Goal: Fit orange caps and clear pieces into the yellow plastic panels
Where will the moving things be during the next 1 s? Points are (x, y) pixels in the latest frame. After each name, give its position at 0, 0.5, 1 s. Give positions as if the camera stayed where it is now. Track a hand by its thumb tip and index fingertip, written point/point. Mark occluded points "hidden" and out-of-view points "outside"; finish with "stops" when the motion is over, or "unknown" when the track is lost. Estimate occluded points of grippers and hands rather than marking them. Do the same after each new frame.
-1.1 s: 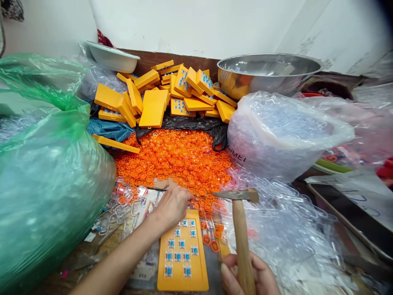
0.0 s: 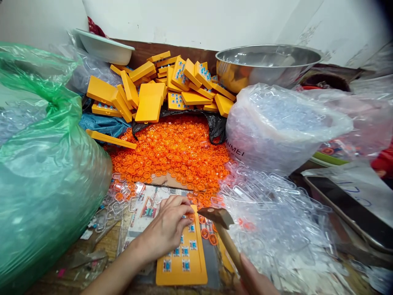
yellow plastic panel: (182, 247) (183, 248) (177, 240)
left hand: (188, 219)/(196, 219) (189, 220)/(198, 218) (220, 251)/(231, 247)

